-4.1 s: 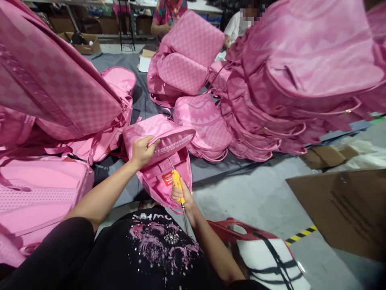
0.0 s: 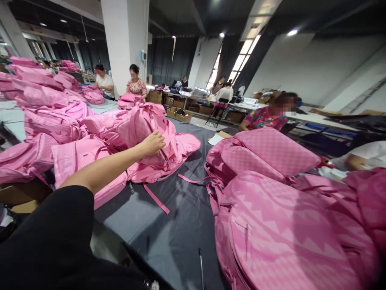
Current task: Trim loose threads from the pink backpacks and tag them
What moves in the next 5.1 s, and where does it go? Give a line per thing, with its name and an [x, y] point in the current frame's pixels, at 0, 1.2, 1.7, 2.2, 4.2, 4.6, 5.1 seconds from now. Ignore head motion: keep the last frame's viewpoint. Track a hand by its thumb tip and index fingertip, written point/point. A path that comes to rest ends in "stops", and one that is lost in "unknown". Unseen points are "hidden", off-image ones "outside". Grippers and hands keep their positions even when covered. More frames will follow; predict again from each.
yellow-handled tool with metal tip: hidden [224, 271] [210, 257] [198, 245] [218, 221] [190, 287] [194, 271]
pink shark-mouth backpack: [147, 135] [147, 202] [170, 196] [184, 192] [159, 209] [161, 215] [163, 210]
left hand: [201, 150]/[204, 146] [206, 173]/[210, 174] unknown

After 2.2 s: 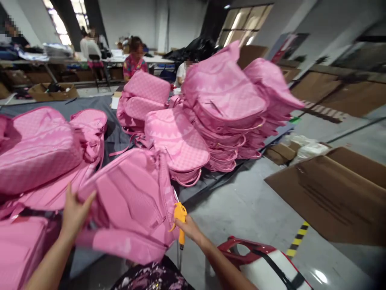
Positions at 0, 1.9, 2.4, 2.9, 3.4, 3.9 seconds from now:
yellow-handled tool with metal tip: [180, 216] [179, 187] [193, 243] [189, 232] [158, 277] [157, 267]
pink shark-mouth backpack: [130, 205] [127, 245] [130, 247] [126, 242] [119, 229] [121, 218]
left hand: [143, 180]/[123, 166] [195, 219]/[186, 198] [163, 209]/[169, 205] [174, 203]/[176, 201] [135, 217]/[138, 221] [133, 210]/[149, 205]
right hand: [215, 214]/[216, 216] [196, 167]/[204, 166] [209, 191]/[217, 192] [213, 200]/[213, 196] [205, 241]/[210, 238] [200, 236]/[206, 234]

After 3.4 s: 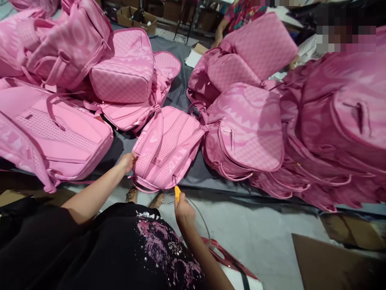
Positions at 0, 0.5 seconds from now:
left hand: [179, 147]/[180, 151] [180, 141]/[191, 146]

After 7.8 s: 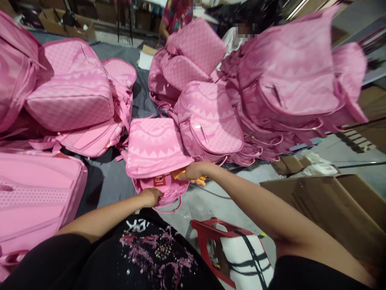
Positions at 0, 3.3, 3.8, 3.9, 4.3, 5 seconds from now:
yellow-handled tool with metal tip: [180, 174] hidden [187, 231] [185, 226] [180, 213] [168, 180]
pink shark-mouth backpack: [157, 157] [238, 126] stops
pink shark-mouth backpack: [71, 86] [119, 197] [138, 197] [138, 183] [152, 174] [145, 160]
left hand: [206, 194]/[204, 190] [162, 96]/[157, 97] [197, 114]/[190, 92] [168, 173]/[141, 156] [187, 173]/[164, 159] [172, 171]/[167, 162]

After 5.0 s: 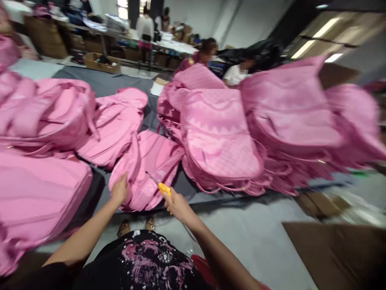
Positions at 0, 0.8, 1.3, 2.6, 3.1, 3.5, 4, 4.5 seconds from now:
yellow-handled tool with metal tip: [164, 189] [155, 196] [187, 196] [195, 220] [163, 253] [154, 221] [160, 223] [164, 229]
pink shark-mouth backpack: [148, 169] [138, 209] [135, 199] [136, 204] [136, 190] [139, 182] [143, 174] [144, 174]
left hand: [170, 182]/[167, 173] [162, 191]/[159, 184] [192, 221]/[193, 198] [191, 201]/[190, 188] [151, 189]/[152, 191] unknown
right hand: [205, 190]/[204, 191] [188, 178]/[194, 176] [217, 186]/[227, 186] [231, 207]/[232, 205] [210, 247]/[214, 249] [198, 229]/[201, 229] [204, 232]/[208, 234] [208, 237]/[211, 239]

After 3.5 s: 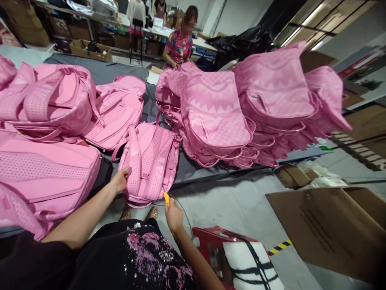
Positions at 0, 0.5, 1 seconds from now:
yellow-handled tool with metal tip: [167, 199] [173, 200] [178, 204]
pink shark-mouth backpack: [152, 163] [154, 156] [156, 157]
right hand: [208, 202]/[210, 202] [214, 204]/[217, 205] [218, 206]/[220, 209]

